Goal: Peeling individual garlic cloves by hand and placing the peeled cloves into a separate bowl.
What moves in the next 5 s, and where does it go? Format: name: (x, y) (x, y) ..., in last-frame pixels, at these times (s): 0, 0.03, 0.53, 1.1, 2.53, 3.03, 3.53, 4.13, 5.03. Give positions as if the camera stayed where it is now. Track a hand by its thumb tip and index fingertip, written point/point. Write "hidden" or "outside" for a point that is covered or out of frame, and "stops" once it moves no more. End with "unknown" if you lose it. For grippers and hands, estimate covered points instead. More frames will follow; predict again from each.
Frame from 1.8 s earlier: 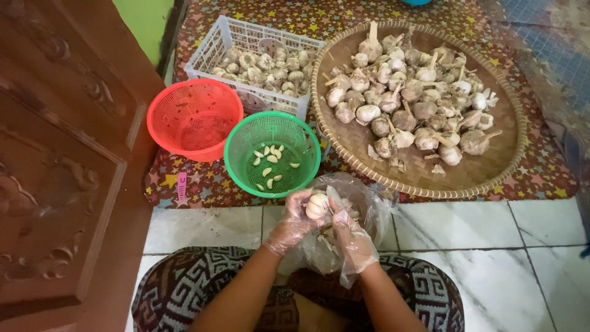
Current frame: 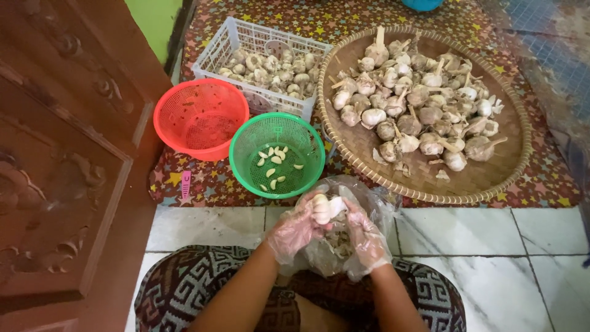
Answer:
garlic bulb: (321, 209) (318, 209) (318, 216) (313, 212) (309, 216) (313, 220) (323, 217) (323, 218) (328, 226)
left hand: (313, 209)/(320, 189) (314, 211)/(319, 192) (311, 218)/(327, 202) (294, 193)/(319, 197) (304, 196)/(320, 208) (306, 192)/(304, 218) (318, 206)/(323, 218) (334, 226)/(329, 216) (329, 227)/(328, 226)
right hand: (345, 216)/(338, 201) (343, 218)/(337, 202) (343, 263)/(356, 208) (336, 283)/(328, 222) (321, 227)/(320, 215) (331, 215)/(335, 221) (335, 230)/(337, 222) (316, 233)/(314, 229) (330, 230)/(315, 234)

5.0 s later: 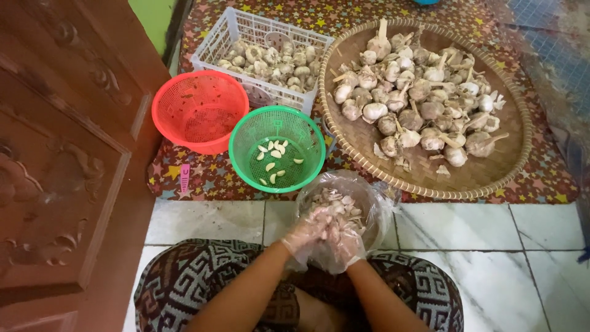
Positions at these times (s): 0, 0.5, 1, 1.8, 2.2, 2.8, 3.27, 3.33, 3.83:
garlic bulb: (327, 219) (327, 220) (329, 223) (309, 214) (299, 216) (282, 220) (269, 223) stops
garlic clove: hidden hidden hidden (356, 206) (345, 210) (330, 215) (331, 216) (335, 213) (330, 214)
small pink-handled knife: hidden hidden (339, 251) (352, 236) (349, 222) (347, 209) (348, 213) (351, 211) hidden
left hand: (329, 221)/(328, 220) (326, 213)/(327, 215) (332, 207)/(332, 198) (311, 202)/(310, 193) (287, 222)/(287, 219) (304, 210)/(299, 208) (332, 212)/(329, 212) (329, 207)/(327, 206) (333, 215)/(333, 202)
right hand: (329, 224)/(314, 228) (340, 220)/(331, 225) (341, 213)/(332, 221) (354, 195)/(346, 194) (342, 208)/(341, 206) (335, 224)/(340, 222) (329, 225)/(334, 226) (341, 220)/(343, 218) (347, 216)/(340, 216)

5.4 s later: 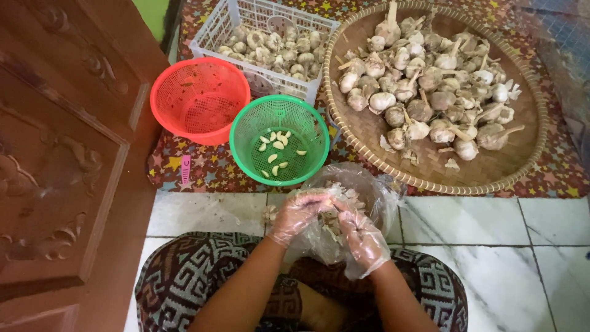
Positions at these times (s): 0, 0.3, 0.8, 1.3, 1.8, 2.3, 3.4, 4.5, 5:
garlic clove: (333, 203) (336, 211) (331, 216) (330, 212) (329, 211) (323, 206) (326, 198) (324, 201) (327, 203)
right hand: (350, 241)/(331, 240) (352, 224)/(343, 218) (346, 222)/(341, 215) (338, 221)/(333, 209) (350, 221)/(346, 212) (353, 219)/(355, 211) (337, 209)/(328, 213) (339, 213)/(335, 198) (347, 213)/(342, 197)

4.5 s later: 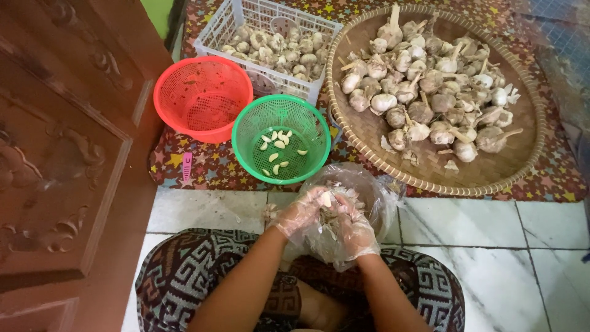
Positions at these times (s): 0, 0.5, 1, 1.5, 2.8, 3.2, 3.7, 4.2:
garlic clove: (324, 198) (327, 201) (325, 203) (326, 204) (321, 195) (314, 189) (318, 197) (324, 203)
left hand: (323, 198)/(330, 189) (331, 196)/(337, 190) (323, 203)/(329, 196) (333, 208)/(329, 199) (326, 197)/(326, 192) (313, 189)/(318, 183) (317, 199)/(321, 195) (321, 201)/(327, 193)
right hand: (339, 211)/(335, 196) (347, 210)/(342, 195) (352, 216)/(340, 205) (341, 220)/(334, 211) (350, 203)/(349, 197) (374, 188)/(388, 177) (330, 201)/(320, 205) (346, 205)/(339, 187)

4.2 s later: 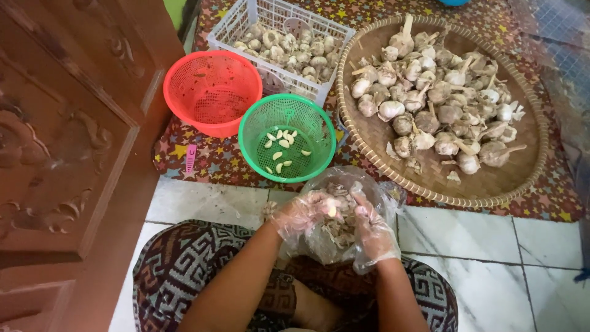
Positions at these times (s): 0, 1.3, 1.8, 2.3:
left hand: (326, 206)/(333, 198) (331, 195)/(336, 197) (324, 196)/(329, 192) (325, 200)/(333, 194)
right hand: (353, 213)/(347, 193) (353, 215)/(357, 222) (362, 214)/(352, 192) (340, 217)/(337, 200)

